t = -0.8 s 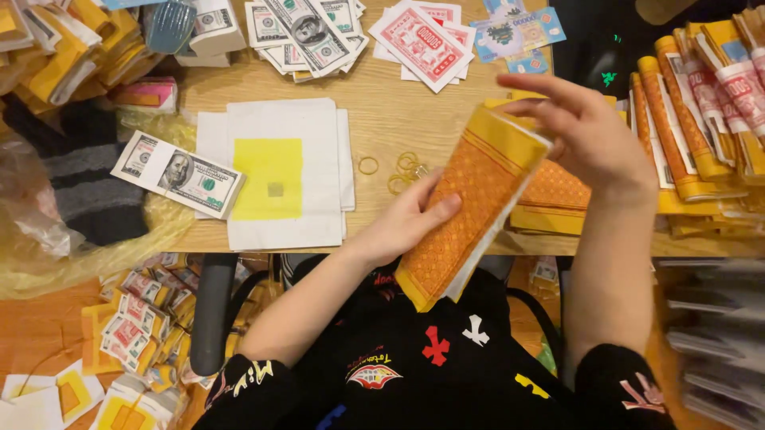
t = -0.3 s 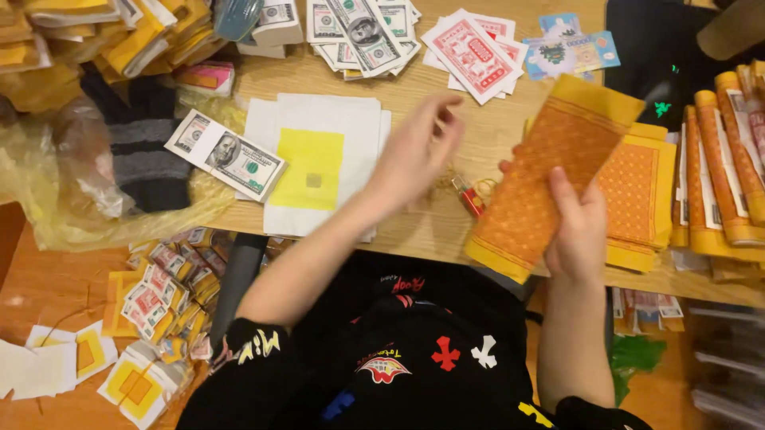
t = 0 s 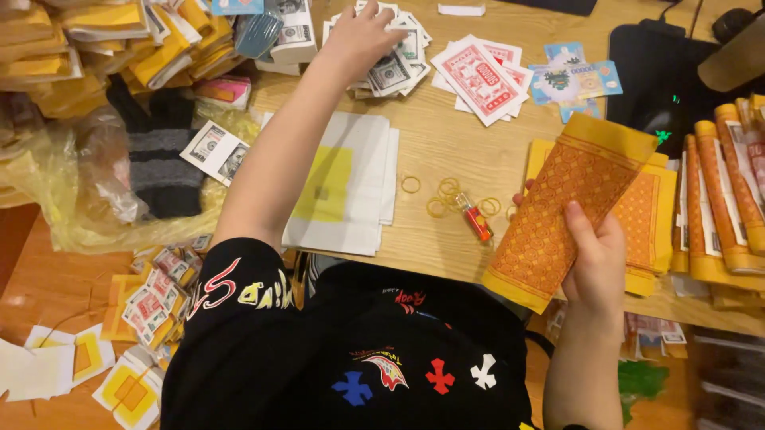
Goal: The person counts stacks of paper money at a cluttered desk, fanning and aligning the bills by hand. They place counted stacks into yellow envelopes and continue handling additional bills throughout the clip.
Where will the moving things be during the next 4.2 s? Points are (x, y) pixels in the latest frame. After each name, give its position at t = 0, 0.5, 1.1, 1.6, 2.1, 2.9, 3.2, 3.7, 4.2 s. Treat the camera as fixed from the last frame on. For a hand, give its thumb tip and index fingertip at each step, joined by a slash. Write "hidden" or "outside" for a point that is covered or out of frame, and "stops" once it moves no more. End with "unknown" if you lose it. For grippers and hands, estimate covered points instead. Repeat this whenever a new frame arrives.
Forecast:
folded orange and yellow patterned paper packet: (570, 213) (580, 214) (525, 152) (470, 156) (428, 170) (450, 159) (469, 178) (411, 177) (395, 171)
small bunch of hundred-dollar bills: (380, 50) (381, 71) (515, 156) (474, 156) (433, 159) (444, 162) (460, 183) (411, 183) (393, 173)
small bunch of blue banknotes: (576, 81) (576, 81) (576, 81) (576, 81) (575, 78) (501, 134) (513, 156) hidden hidden
left hand: (368, 50)/(399, 35) (369, 46)/(376, 37) (497, 163)/(488, 156) (465, 168)/(467, 154) (423, 177)/(429, 166) (436, 166)/(443, 149) (458, 184)/(462, 161) (409, 184)/(408, 160) (389, 179)/(390, 158)
right hand: (567, 204)/(556, 179) (584, 206)/(582, 188) (547, 140)/(557, 105) (543, 91)/(538, 65) (575, 94)/(571, 62) (520, 114)/(502, 121) (468, 174)/(493, 130) (498, 75)/(488, 85) (476, 82)/(501, 58)

